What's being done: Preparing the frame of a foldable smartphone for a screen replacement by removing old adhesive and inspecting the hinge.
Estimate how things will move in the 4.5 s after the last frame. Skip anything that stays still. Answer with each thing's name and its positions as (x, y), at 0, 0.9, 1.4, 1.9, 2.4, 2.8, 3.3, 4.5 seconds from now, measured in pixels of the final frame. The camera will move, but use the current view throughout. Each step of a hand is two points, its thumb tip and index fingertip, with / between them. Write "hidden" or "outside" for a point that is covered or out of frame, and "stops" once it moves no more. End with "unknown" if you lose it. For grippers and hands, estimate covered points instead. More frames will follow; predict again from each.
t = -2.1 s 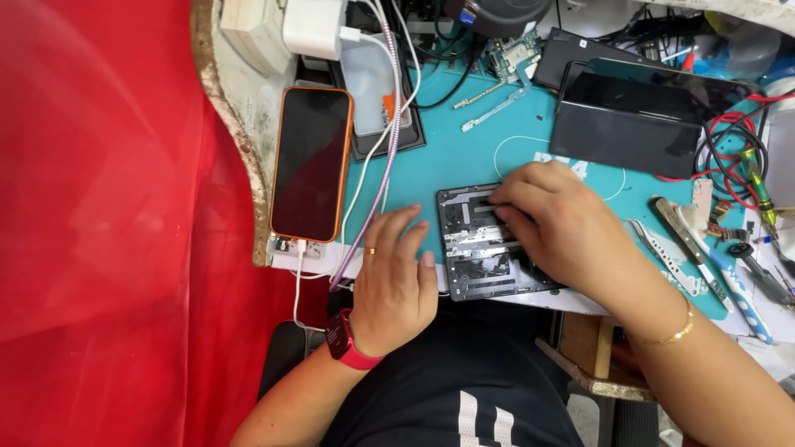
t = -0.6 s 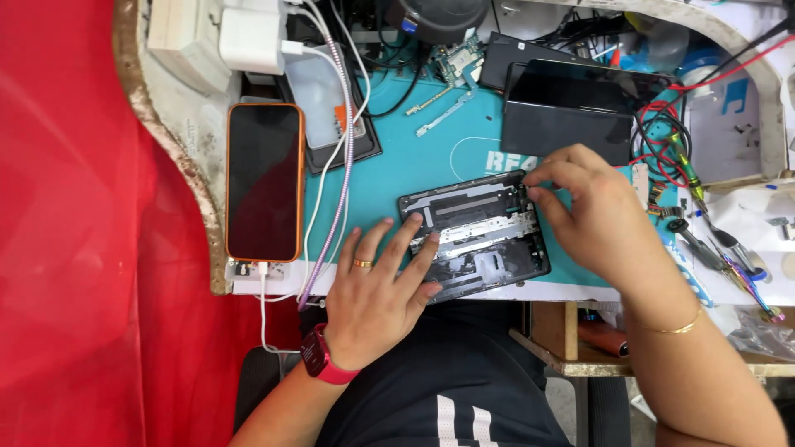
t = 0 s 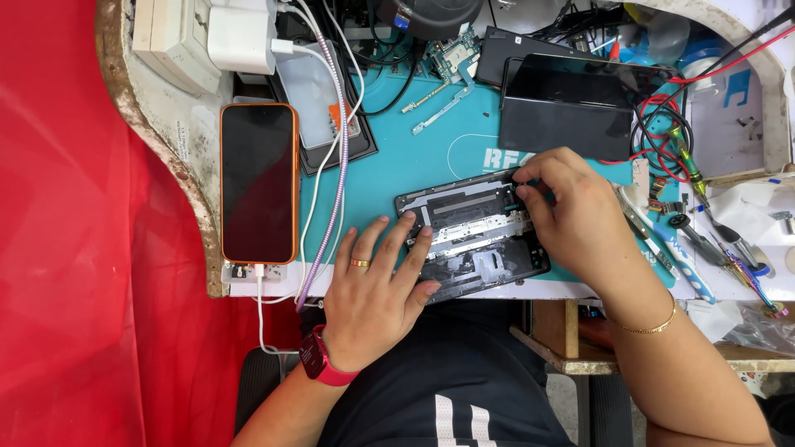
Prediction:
thin gray hinge strip: (460, 191) (457, 194) (454, 194) (451, 199) (479, 220) (508, 236) (474, 255) (457, 240)
left hand: (439, 281)/(430, 231) (438, 279)/(428, 233) (437, 279)/(427, 233) (437, 277)/(427, 234) (412, 270)/(406, 232) (451, 252)/(443, 218) (455, 258)/(457, 215) (381, 254)/(408, 244)
right hand: (525, 188)/(522, 180) (510, 185)/(508, 189) (497, 182)/(495, 161) (493, 197)/(488, 169) (545, 205)/(567, 183) (581, 223)/(596, 197) (487, 258)/(484, 255) (464, 238)/(465, 254)

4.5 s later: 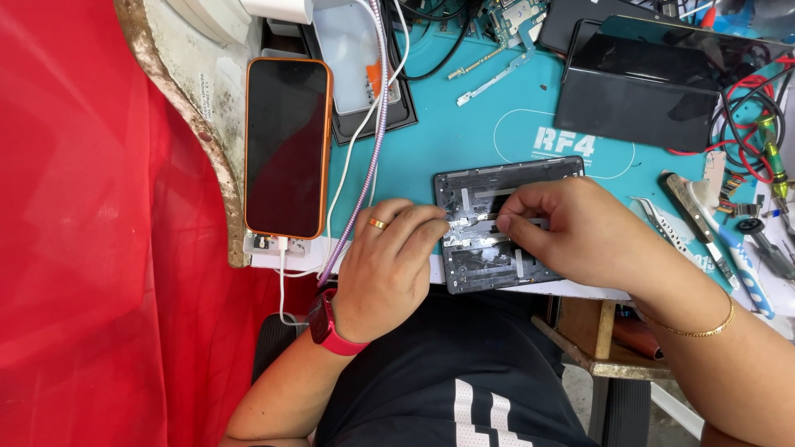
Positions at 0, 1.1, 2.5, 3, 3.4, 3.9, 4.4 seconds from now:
thin gray hinge strip: (497, 227) (498, 228) (497, 228) (513, 228) (514, 227) (513, 226) (519, 223)
left hand: (412, 236)/(443, 227) (450, 248)/(458, 255) (450, 246)/(457, 253) (452, 244)/(457, 254) stops
right hand: (504, 224)/(502, 242) (503, 220)/(503, 232) (498, 221)/(512, 230) (550, 212)/(554, 213) (547, 212)/(552, 213) (546, 213)/(552, 212) (682, 157)/(682, 148)

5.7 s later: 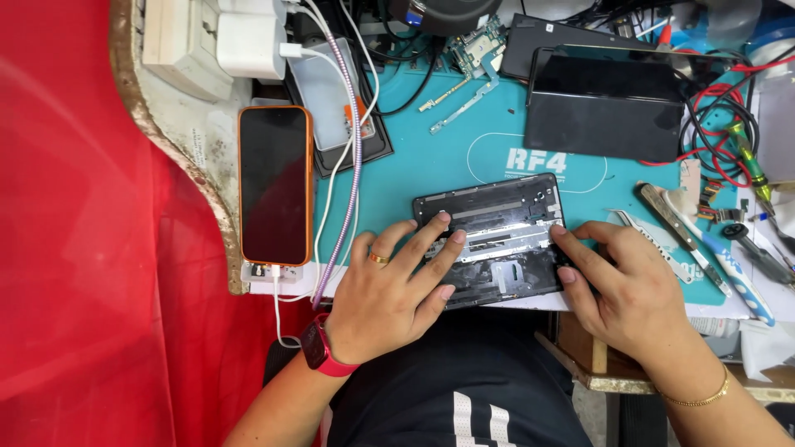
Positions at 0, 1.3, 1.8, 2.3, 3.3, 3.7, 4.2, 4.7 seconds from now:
white cleaning wipe: hidden hidden hidden hidden (520, 266) (532, 258) (494, 267) (489, 275)
left hand: (450, 283)/(462, 237) (282, 349)/(287, 360) unknown
right hand: (568, 268)/(559, 230) (610, 251)/(610, 253) (706, 269)/(697, 263) outside (552, 290)/(524, 264) (552, 290)/(524, 262) (526, 300)/(486, 275) (525, 297)/(491, 284)

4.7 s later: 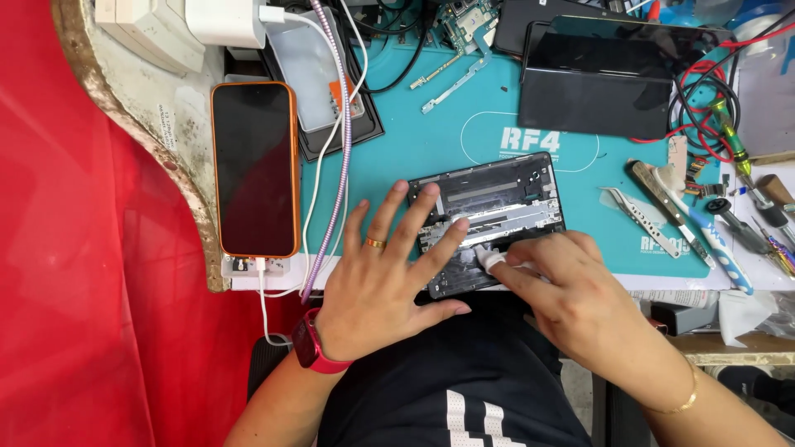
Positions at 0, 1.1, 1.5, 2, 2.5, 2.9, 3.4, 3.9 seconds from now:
white cleaning wipe: (491, 258) (477, 194) (448, 198) (441, 191) (734, 230) stops
black foldable screen panel: (605, 76) (605, 76) (605, 76) (605, 76) (605, 76) (605, 76) (616, 79) (689, 51)
left hand: (474, 310)/(469, 224) (465, 312)/(475, 246) (440, 283)/(436, 216) (372, 243)/(376, 208) (389, 264)/(390, 271) (373, 250)/(387, 233) (389, 248)/(392, 223) (389, 246)/(391, 221)
right hand: (530, 278)/(497, 266) (530, 217)/(475, 201) (497, 212)/(451, 199) (496, 207)/(444, 193) unknown

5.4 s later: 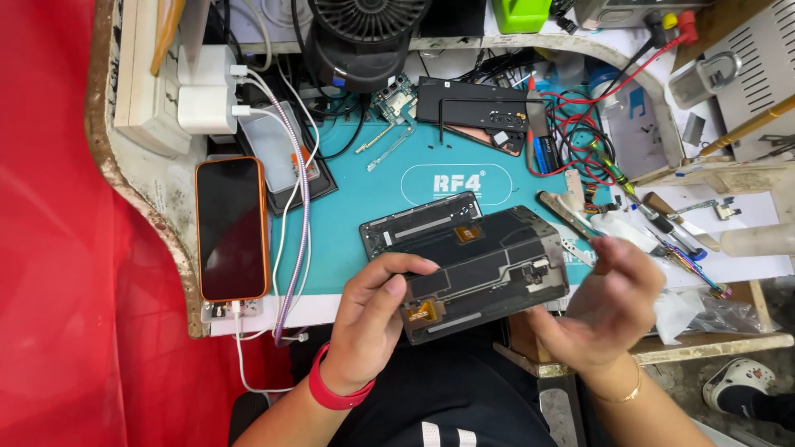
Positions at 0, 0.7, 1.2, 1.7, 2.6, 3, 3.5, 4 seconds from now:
foldable phone frame with hinge: (425, 238) (425, 238) (425, 238) (425, 238) (425, 238) (425, 238) (425, 238) (428, 264)
black foldable screen panel: (482, 273) (483, 261) (536, 302) (512, 322) (508, 343) (518, 391) (608, 391) (638, 372)
left hand: (398, 277)/(429, 265) (449, 328)/(449, 292) (431, 318)/(415, 298) (468, 303)/(459, 291) (454, 346)/(464, 322) (465, 386)/(484, 373) (407, 278)/(413, 258) (441, 285)/(491, 238)
right hand: (534, 311)/(601, 283) (555, 321)/(539, 249) (553, 339)/(562, 323) (554, 363)/(560, 360) (544, 420)/(528, 354) (561, 371)/(549, 354) (612, 359)/(610, 349) (630, 344)/(639, 335)

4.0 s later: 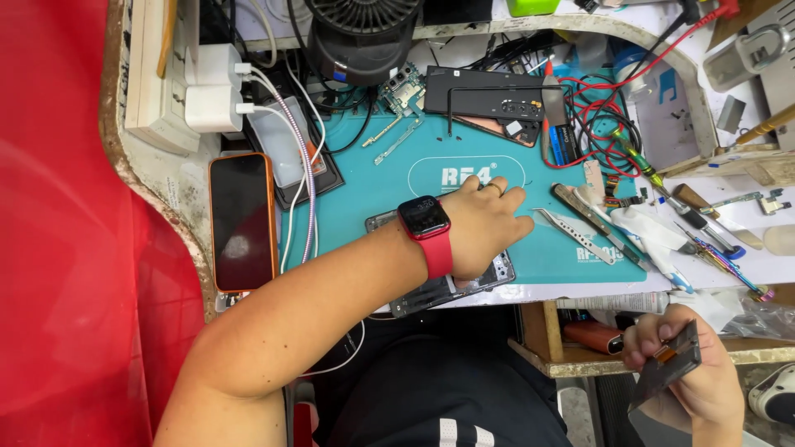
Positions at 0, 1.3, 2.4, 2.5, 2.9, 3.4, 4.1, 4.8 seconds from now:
foldable phone frame with hinge: (441, 258) (456, 230) (473, 252) (473, 250) (467, 240) (443, 194) (433, 192) (414, 202)
black foldable screen panel: (665, 379) (499, 290) (477, 273) (476, 271) (466, 272) (470, 237) (461, 221) (474, 217)
left hand: (453, 280)/(507, 233) (386, 230)/(392, 215) (381, 268)/(399, 268) (379, 268)/(399, 268) (379, 256)/(396, 256) (378, 233)/(386, 218) (375, 217)/(377, 185) (369, 216)/(368, 175)
right hand: (656, 349)/(666, 339) (571, 265)/(580, 251) (538, 271)/(552, 259) (539, 271)/(556, 256) (528, 250)/(550, 237) (515, 202)/(530, 196) (507, 188)/(529, 181) (507, 182)/(535, 175)

